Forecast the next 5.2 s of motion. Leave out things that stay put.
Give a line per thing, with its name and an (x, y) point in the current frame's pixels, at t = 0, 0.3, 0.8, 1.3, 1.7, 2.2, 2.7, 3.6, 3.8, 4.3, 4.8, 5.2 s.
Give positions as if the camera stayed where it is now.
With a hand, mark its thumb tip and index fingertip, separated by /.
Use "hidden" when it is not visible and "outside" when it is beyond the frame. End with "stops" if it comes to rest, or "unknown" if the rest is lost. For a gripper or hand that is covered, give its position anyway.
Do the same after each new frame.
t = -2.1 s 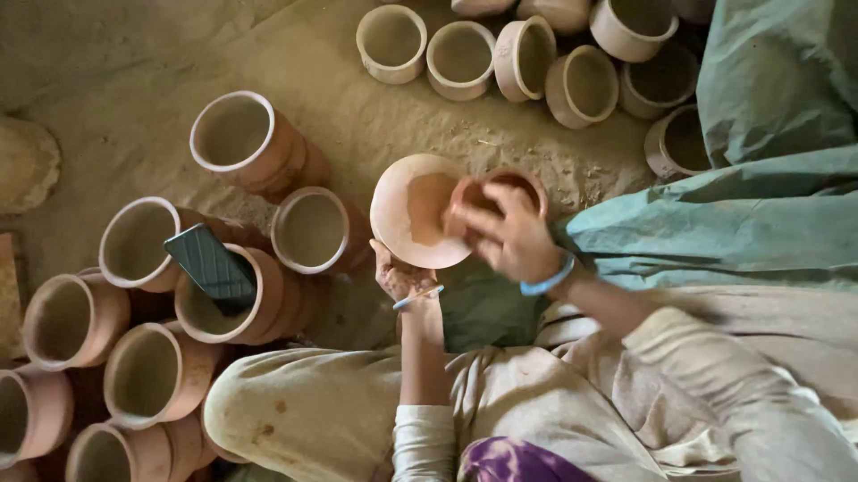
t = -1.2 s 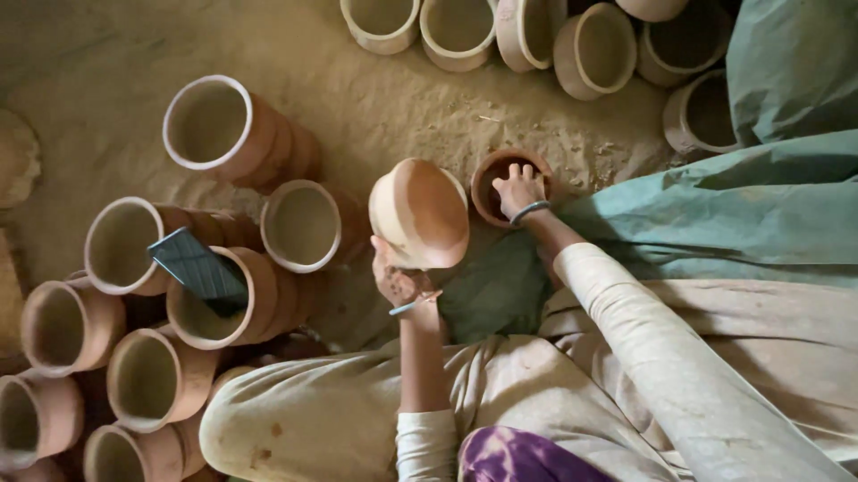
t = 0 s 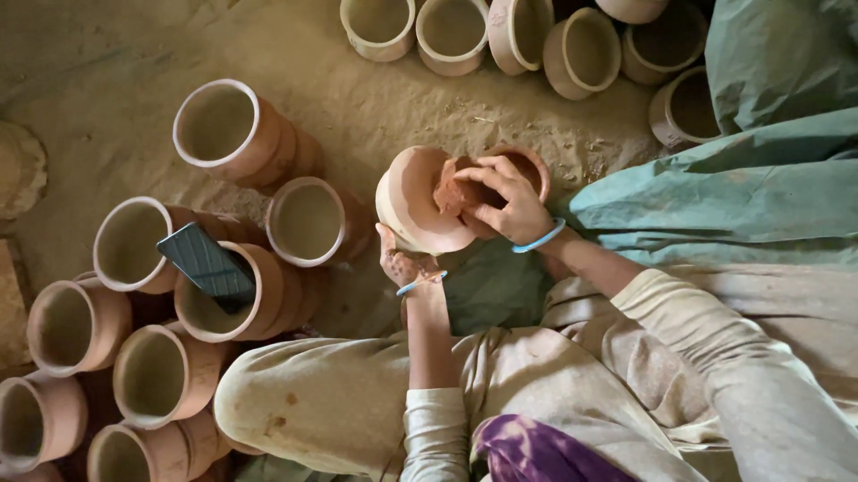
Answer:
small round clay pot: (421, 201) (427, 190) (418, 189) (436, 204) (431, 195) (409, 192) (420, 195) (460, 229) (465, 234) (463, 228) (459, 217) (459, 234)
red-stained sponge: (456, 190) (429, 231) (435, 238) (435, 151) (473, 158) (454, 234) (470, 191) (495, 171) (473, 202) (510, 141) (470, 171) (463, 209)
left hand: (377, 225)/(397, 201) (381, 224)/(419, 202) (366, 223)/(396, 194) (394, 220)/(409, 207) (375, 226)/(389, 202) (369, 235)/(370, 209) (371, 232)/(387, 205) (390, 217)/(453, 196) (391, 217)/(459, 205) (399, 220)/(461, 209) (397, 224)/(456, 206) (398, 229)/(461, 212)
right hand: (472, 211)/(462, 177) (444, 251)/(423, 230) (454, 262)/(431, 246) (444, 183)/(430, 142) (497, 178)/(475, 150) (469, 263)/(449, 251) (470, 224)/(468, 186) (519, 185)/(513, 109) (480, 228)/(477, 184) (532, 135)/(525, 94) (489, 194)/(464, 167) (477, 238)/(453, 226)

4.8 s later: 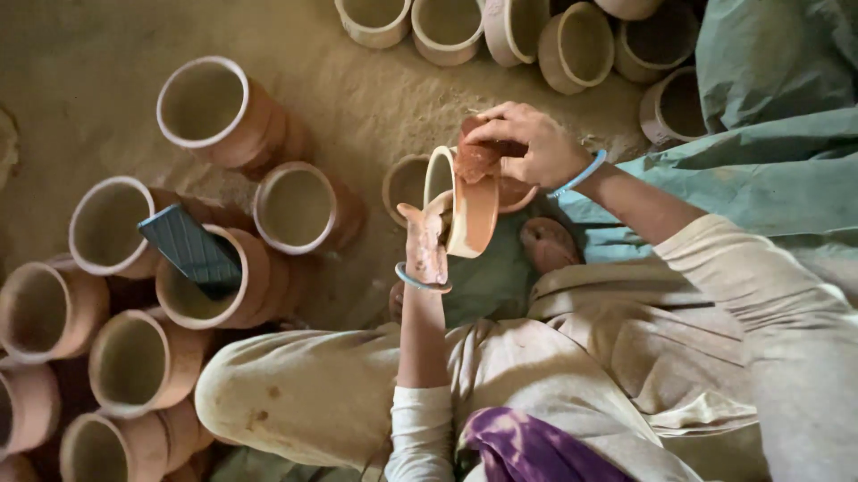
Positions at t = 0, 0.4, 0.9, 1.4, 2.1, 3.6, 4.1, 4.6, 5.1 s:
small round clay pot: (463, 202) (462, 220) (467, 216) (472, 217) (468, 212) (457, 201) (464, 193) (479, 195) (481, 210)
red-stained sponge: (477, 153) (469, 191) (480, 188) (494, 177) (491, 176) (479, 156) (497, 159) (507, 140) (493, 171)
left hand: (400, 207)/(459, 192) (401, 212)/(465, 198) (402, 205)/(472, 194) (404, 195)/(473, 189) (401, 200)/(468, 196) (394, 198)/(457, 200) (401, 208)/(460, 216) (422, 202)/(476, 200) (421, 204)/(467, 198)
right hand: (495, 176)/(471, 147) (482, 221)/(459, 208) (494, 210)/(473, 197) (509, 199)/(483, 189) (505, 200)/(478, 180) (498, 192)/(471, 168) (529, 178)/(485, 154) (521, 173)/(496, 150) (514, 176)/(487, 153)

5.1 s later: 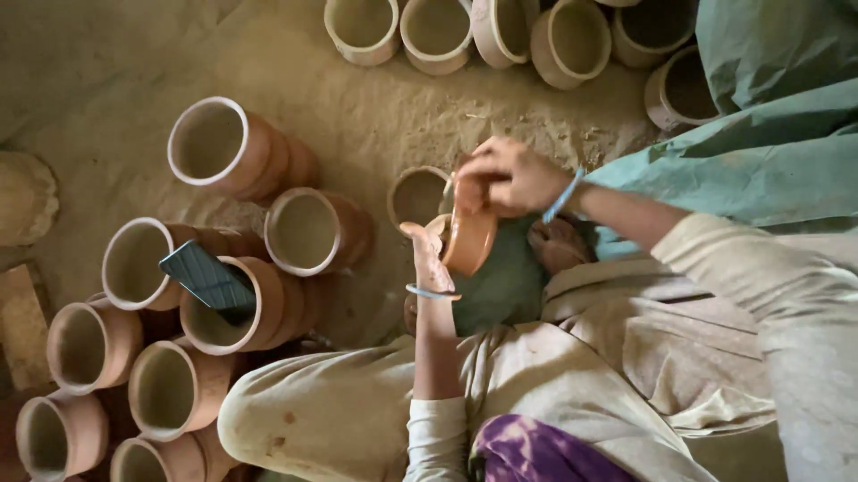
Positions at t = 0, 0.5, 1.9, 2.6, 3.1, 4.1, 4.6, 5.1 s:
small round clay pot: (466, 228) (441, 209) (415, 191) (396, 193) stops
red-stained sponge: (471, 190) (447, 248) hidden (417, 241) (368, 211) (357, 181) (433, 212) (479, 98)
left hand: (405, 229)/(454, 215) (366, 210)/(434, 198) (453, 244)/(446, 232) (334, 214)/(321, 194) (296, 238)/(280, 218) (303, 236)/(288, 216) (305, 240)/(280, 215) (423, 207)/(410, 184)
right hand: (493, 193)/(462, 174) (497, 288)/(448, 271) (373, 228)/(368, 225) (439, 256)/(411, 244) (380, 227)/(359, 208) (382, 197)/(368, 198) (447, 230)/(429, 226) (500, 120)/(475, 78)

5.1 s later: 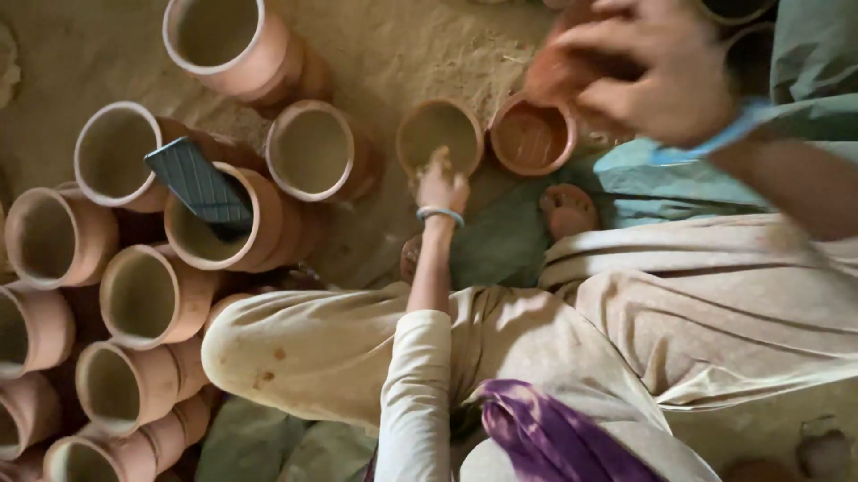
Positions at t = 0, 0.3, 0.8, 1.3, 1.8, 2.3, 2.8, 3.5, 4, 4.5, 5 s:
small round clay pot: (440, 139) (440, 150) (454, 138) (330, 130) (324, 152) (313, 187) stops
red-stained sponge: (570, 64) (717, 61) (715, 56) (754, 62) (819, 40) (838, 67) (853, 89) outside (573, 177) (534, 192) (538, 150)
small round clay pot: outside outside outside outside outside outside outside (435, 141) (523, 263) (528, 274) (499, 249)
left hand: (452, 171)/(443, 144) (480, 189)/(468, 176) (442, 137)/(443, 133) (353, 161)/(337, 150) (366, 164)/(360, 159) (481, 59)/(465, 14) (474, 20)/outside (405, 122)/(424, 116) (520, 255)/(524, 255) (558, 288)/(553, 285) (514, 245)/(509, 253)
right hand: (585, 94)/(574, 40) (728, 90)/(730, 16) (740, 89)/(732, 26) (773, 82)/(767, 14) (856, 73)/outside outside outside/(855, 77) outside (581, 186)/(563, 166) (538, 199)/(531, 189) (549, 168)/(535, 158)

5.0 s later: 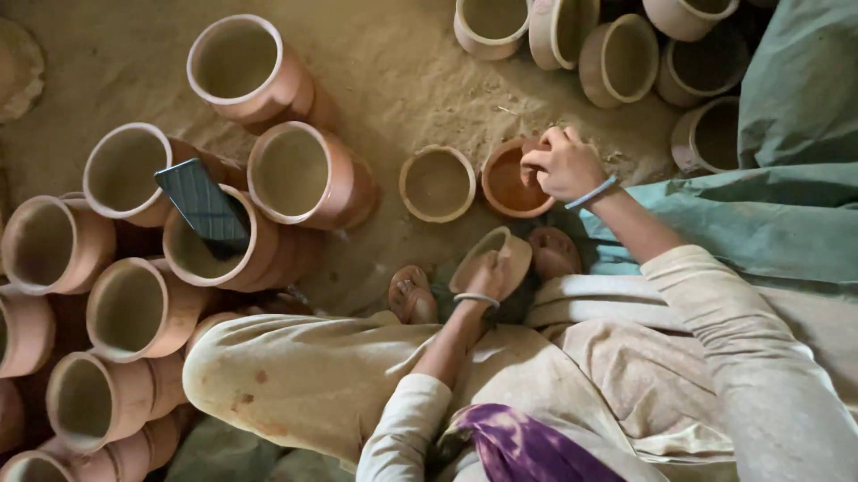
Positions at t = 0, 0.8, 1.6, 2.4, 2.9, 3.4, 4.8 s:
red-stained sponge: (531, 161) (481, 204) (492, 216) (527, 148) (522, 228) (515, 154) (481, 218)
small round clay pot: (493, 265) (442, 201) (440, 193) (472, 206) (467, 194) (464, 206) (474, 189)
left hand: (505, 253)/(501, 261) (391, 216)/(414, 199) (386, 220)/(410, 200) (420, 215)/(448, 202) (412, 206)/(438, 193) (408, 211)/(433, 205) (417, 218)/(450, 199)
right hand: (540, 178)/(528, 168) (492, 222)/(487, 185) (495, 232)/(491, 198) (522, 172)/(519, 135) (520, 267)/(500, 265) (520, 189)/(505, 161) (478, 250)/(457, 228)

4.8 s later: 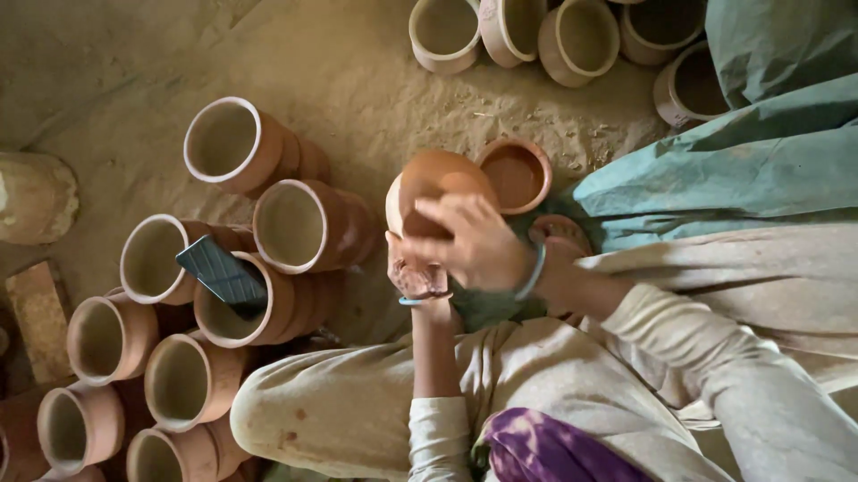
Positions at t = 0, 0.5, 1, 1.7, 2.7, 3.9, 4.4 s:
red-stained sponge: (428, 228) (451, 225) (467, 175) (463, 221) (473, 238) (462, 164) (471, 161)
small round clay pot: (437, 198) (422, 213) (448, 231) (459, 233) (467, 239) (453, 210) (461, 217)
left hand: (385, 240)/(412, 214) (368, 227)/(413, 191) (385, 225)/(455, 205) (385, 226)/(456, 203) (387, 217)/(462, 204) (395, 225)/(458, 211) (397, 230)/(464, 217)
right hand: (436, 258)/(403, 244) (459, 236)/(455, 199) (479, 200)/(480, 162) (485, 242)/(459, 236) (502, 256)/(479, 255) (480, 194)/(455, 179) (495, 212)/(470, 190)

